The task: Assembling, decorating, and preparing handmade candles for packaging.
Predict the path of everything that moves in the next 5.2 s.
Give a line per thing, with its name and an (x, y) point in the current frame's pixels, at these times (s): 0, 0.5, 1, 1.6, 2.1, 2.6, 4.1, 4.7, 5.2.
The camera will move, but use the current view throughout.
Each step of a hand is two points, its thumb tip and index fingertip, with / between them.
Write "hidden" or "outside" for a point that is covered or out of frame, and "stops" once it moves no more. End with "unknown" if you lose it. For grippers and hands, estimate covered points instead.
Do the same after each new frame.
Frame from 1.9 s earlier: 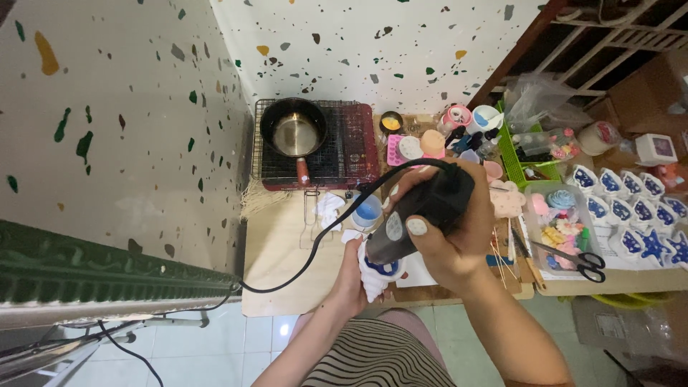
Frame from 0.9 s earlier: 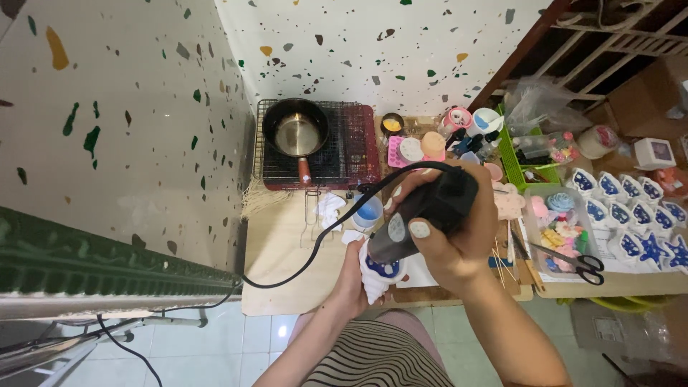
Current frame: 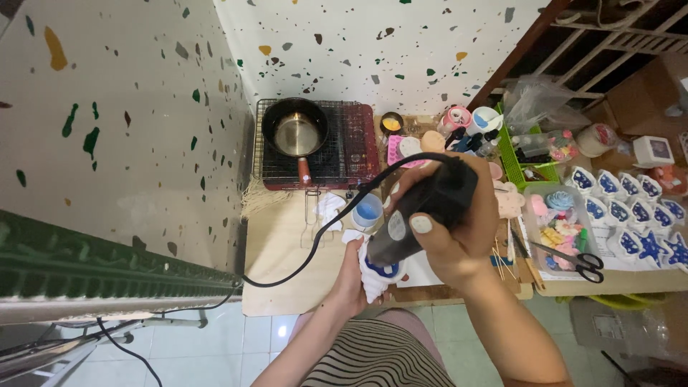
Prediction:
black heat gun: (421, 213) (420, 215) (431, 179) (377, 237) (349, 255) (322, 274) (322, 274) hidden hidden
white conch shell candle with blue wax: (378, 271) (378, 272) (379, 271) (364, 316) (333, 277) (272, 274) (545, 336) (676, 341) (612, 253)
left hand: (358, 236)/(400, 251) (357, 235)/(398, 252) (358, 245)/(394, 271) (334, 276)/(378, 314) (292, 249)/(346, 267) (226, 253)/(284, 258) (548, 307)/(606, 341) (669, 315)/outside (543, 267)/(545, 269)
right hand: (412, 220)/(434, 172) (413, 220)/(433, 165) (422, 177)/(443, 135) (347, 222)/(356, 197) (345, 298)/(367, 292) (326, 320)/(328, 306) (572, 372)/(579, 364) outside (628, 259)/(659, 233)

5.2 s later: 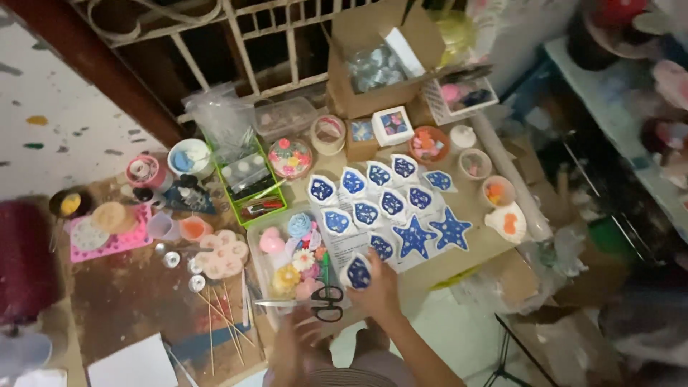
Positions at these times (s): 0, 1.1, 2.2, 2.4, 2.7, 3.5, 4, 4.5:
white conch shell candle with blue wax: (358, 272) (352, 253) stops
left hand: (289, 317)/(305, 310) (273, 359)/(274, 350) outside outside outside outside (267, 362)/(270, 354) (269, 342)/(272, 336)
right hand: (350, 289)/(372, 248) (377, 263)/(383, 224) (339, 214)/(336, 210) (338, 214)/(338, 212) (337, 215)/(336, 213) (430, 199)/(425, 190) (428, 258)/(429, 255) (452, 251)/(450, 251)

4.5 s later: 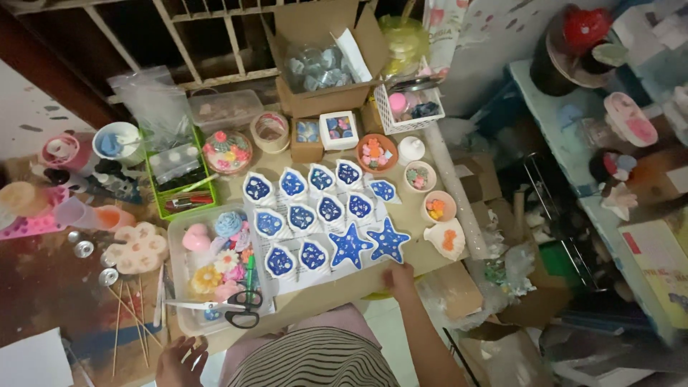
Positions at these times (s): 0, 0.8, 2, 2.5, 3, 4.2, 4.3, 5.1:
small metal spoon: hidden hidden hidden (80, 238) hidden outside stops
left hand: (175, 346)/(182, 338) outside outside outside outside outside outside outside
right hand: (390, 264)/(389, 263) (379, 203)/(386, 180) unknown

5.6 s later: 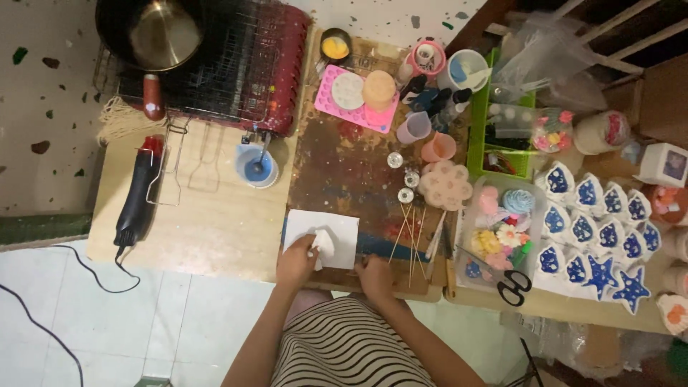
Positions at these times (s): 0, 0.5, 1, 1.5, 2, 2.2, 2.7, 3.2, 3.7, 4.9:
crumpled white tissue: (320, 249) (324, 242) (323, 242) (323, 242) (323, 242) (322, 241) (322, 241) (322, 240) (352, 267) outside
folded white tissue: (325, 242) (328, 239) (327, 240) (326, 239) (325, 239) (325, 239) (325, 239) (325, 239) (349, 266) outside
small silver tealight cup: (394, 160) (394, 160) (394, 160) (393, 160) (380, 171) (379, 171) (379, 171) (379, 171) (379, 171) hidden
small silver tealight cup: (405, 196) (405, 196) (405, 196) hidden hidden hidden (405, 193) (388, 187) (390, 193) hidden
left hand: (319, 249)/(315, 238) (319, 247)/(317, 237) (318, 248)/(316, 236) (317, 247)/(316, 234) (317, 247)/(316, 235) (316, 247)/(316, 236) (316, 248)/(315, 235) (317, 246)/(316, 233) (344, 241)/(362, 250) outside
right hand: (356, 265)/(365, 266) (433, 179)/(438, 179) (446, 130)/(452, 125) (393, 171)/(397, 166) (384, 180)/(392, 173) (386, 189)/(395, 176) (385, 211)/(391, 204) (373, 208)/(376, 202) (359, 278)/(359, 259) outside

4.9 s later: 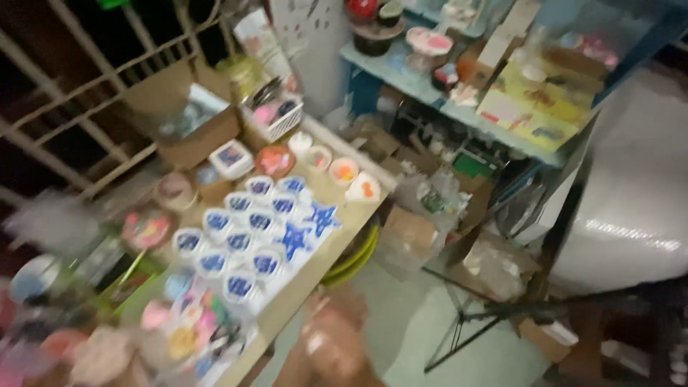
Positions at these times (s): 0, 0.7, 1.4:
left hand: (320, 289)/(347, 283) (276, 218)/(280, 208) (297, 201)/(276, 200)
right hand: (338, 312)/(354, 298) (478, 169)/(471, 186) (444, 165)/(432, 168)

